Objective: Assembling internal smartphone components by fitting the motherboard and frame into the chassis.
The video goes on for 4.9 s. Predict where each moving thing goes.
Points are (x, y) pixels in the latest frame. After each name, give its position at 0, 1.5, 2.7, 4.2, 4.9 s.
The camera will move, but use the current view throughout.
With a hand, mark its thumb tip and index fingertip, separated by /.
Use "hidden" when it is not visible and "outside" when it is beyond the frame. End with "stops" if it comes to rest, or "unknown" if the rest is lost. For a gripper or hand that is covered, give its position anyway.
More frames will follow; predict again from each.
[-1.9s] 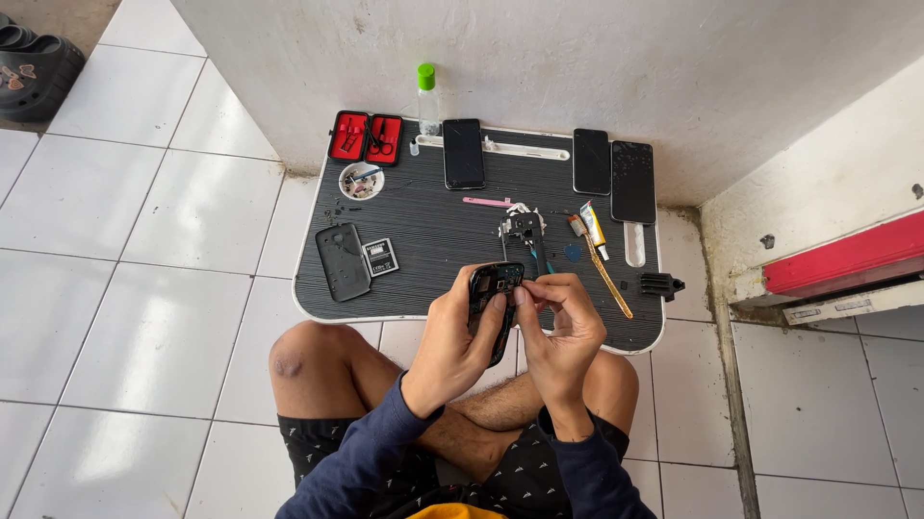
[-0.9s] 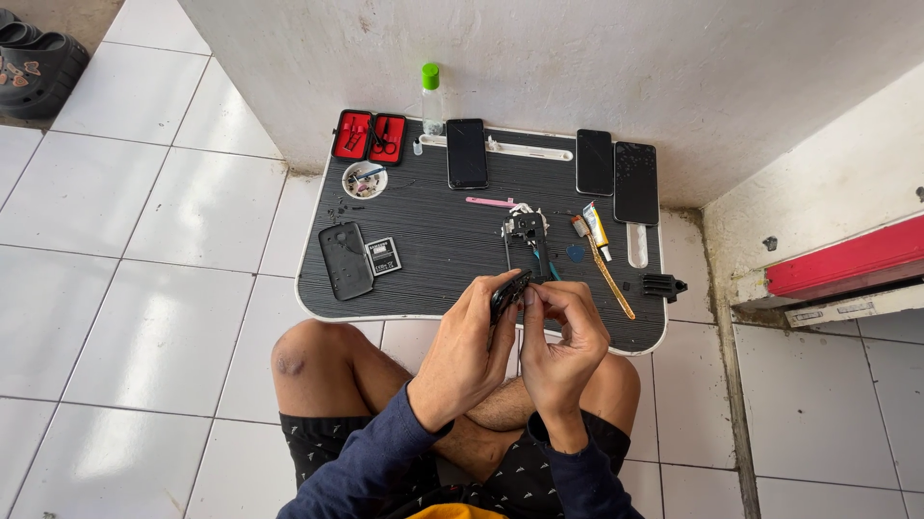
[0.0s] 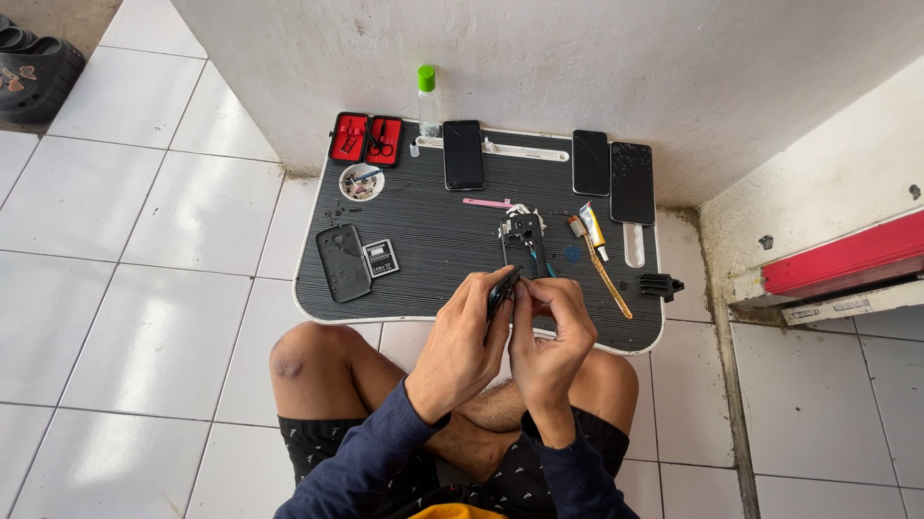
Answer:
opened smartphone with exposed motherboard: (501, 294) (459, 275) stops
left hand: (505, 301)/(513, 275) (477, 244)/(472, 250) (473, 248)/(480, 253) (478, 252)/(488, 256) (481, 251)/(487, 259)
right hand: (523, 280)/(518, 286) (491, 267)/(479, 245) (481, 256)/(481, 253) stops

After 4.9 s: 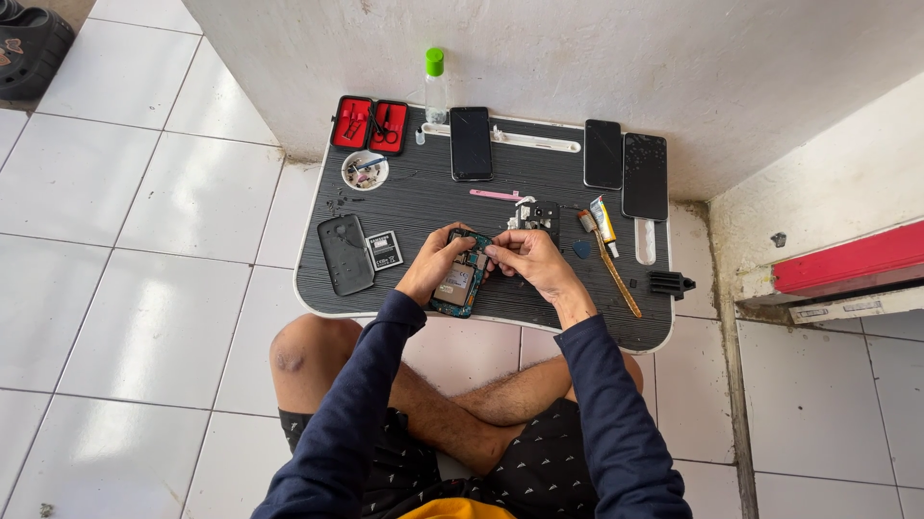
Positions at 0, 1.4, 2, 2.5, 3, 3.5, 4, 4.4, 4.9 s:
left hand: (486, 243)/(492, 251) (479, 285)/(447, 230) (475, 240)/(476, 243) (488, 234)/(482, 236) (488, 238)/(480, 236) (487, 239)/(479, 236) (478, 238)/(483, 229) (472, 238)/(473, 218) (468, 240)/(468, 216)

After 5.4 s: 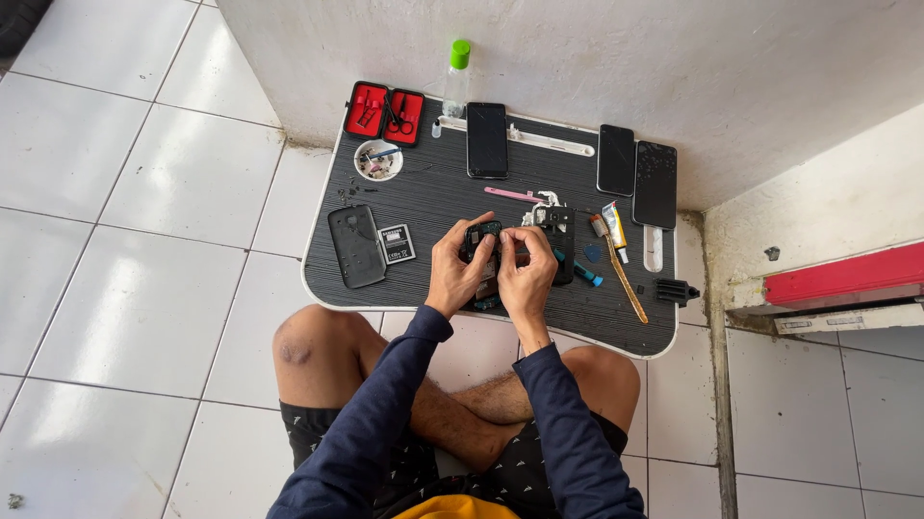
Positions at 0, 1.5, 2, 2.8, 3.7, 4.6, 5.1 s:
opened smartphone with exposed motherboard: (484, 265) (480, 267) (478, 264) (477, 267) (470, 261) (480, 249) (477, 244)
left hand: (490, 238)/(494, 215) (484, 234)/(493, 219) (479, 230)/(488, 211) (484, 235)/(489, 215) (469, 225)/(479, 207) (473, 226)/(485, 219) (480, 233)/(495, 231)
right hand: (506, 231)/(502, 235) (496, 250)/(492, 239) (501, 248)/(500, 230) (504, 242)/(499, 240) (483, 274)/(483, 276) (492, 272)/(487, 263) (498, 275)/(496, 263)

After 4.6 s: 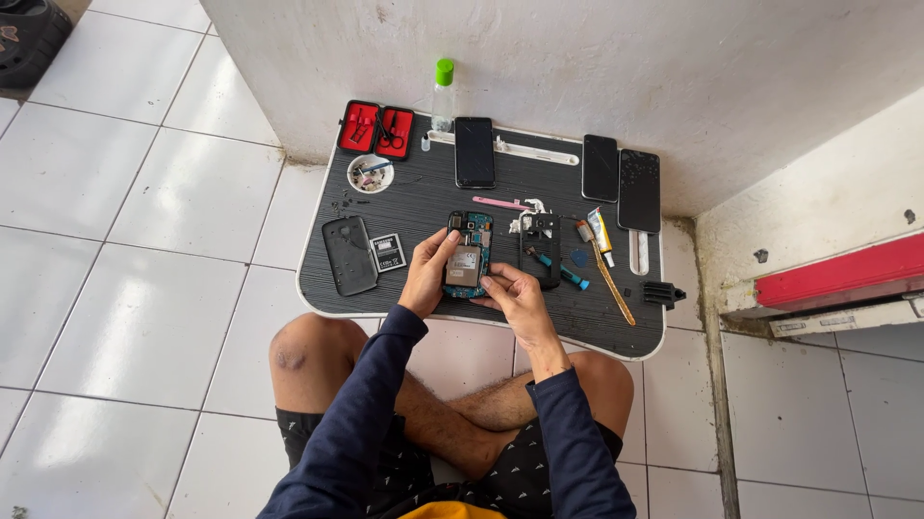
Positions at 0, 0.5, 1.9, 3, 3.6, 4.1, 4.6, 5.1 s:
left hand: (459, 234)/(471, 227) (464, 239)/(479, 238) (434, 231)/(467, 233) (415, 230)/(464, 229) stops
right hand: (479, 278)/(474, 270) (485, 280)/(483, 269) (559, 274)/(575, 257) (560, 276)/(572, 261) stops

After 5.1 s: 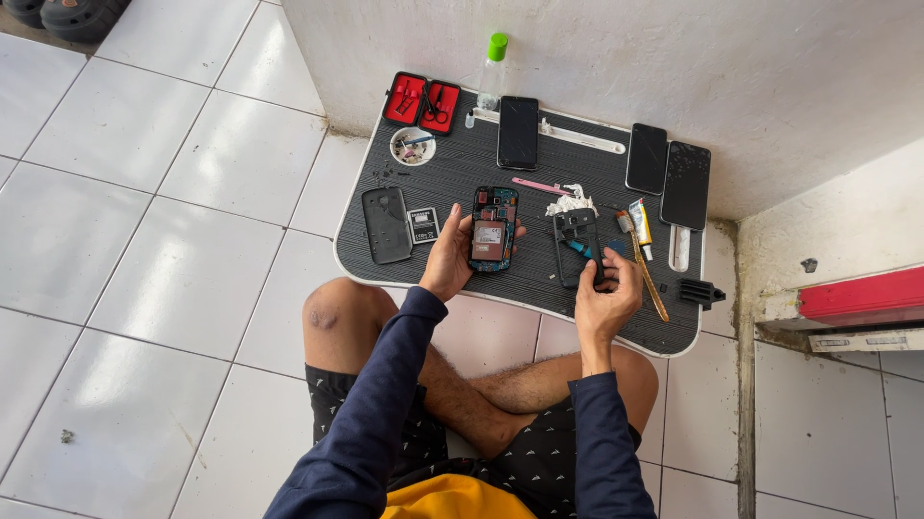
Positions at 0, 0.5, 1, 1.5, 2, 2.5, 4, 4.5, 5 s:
black and silver phone battery: (422, 225) (422, 225) (422, 225) (422, 225) (422, 225) (422, 225) (514, 242) (530, 276) (536, 288)
right hand: (595, 264)/(607, 250) (594, 264)/(606, 250) (594, 263)/(606, 249) (594, 263)/(606, 248) (596, 262)/(609, 249) (454, 238)/(452, 226) (523, 245)/(526, 248) (541, 276)/(545, 265) (549, 293)/(545, 281)

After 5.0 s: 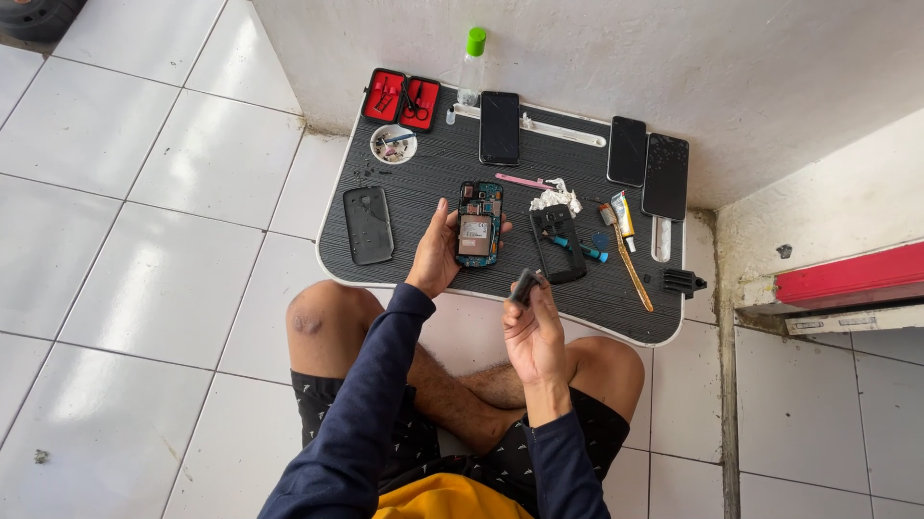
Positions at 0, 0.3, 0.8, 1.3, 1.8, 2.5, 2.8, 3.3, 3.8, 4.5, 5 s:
black and silver phone battery: (524, 287) (521, 296) (504, 287) (475, 245) (478, 252) (475, 251) (475, 249) (474, 245) (474, 233) stops
left hand: (444, 199)/(493, 202) (444, 199)/(492, 203) (446, 198)/(492, 202) (443, 206)/(478, 209) (445, 197)/(482, 198) (441, 201)/(475, 206) (448, 194)/(492, 200) (451, 195)/(488, 198) (448, 203)/(479, 207) (477, 220)/(486, 205) (490, 225)/(494, 204)
right hand: (538, 292)/(533, 279) (515, 299)/(522, 294) (501, 289)/(510, 273) (474, 245)/(495, 227) (463, 263)/(477, 244) (462, 270)/(471, 239) (465, 271)/(478, 251) (466, 264)/(476, 249) (468, 251)/(477, 231) (499, 250)/(494, 225) (530, 251)/(543, 225)

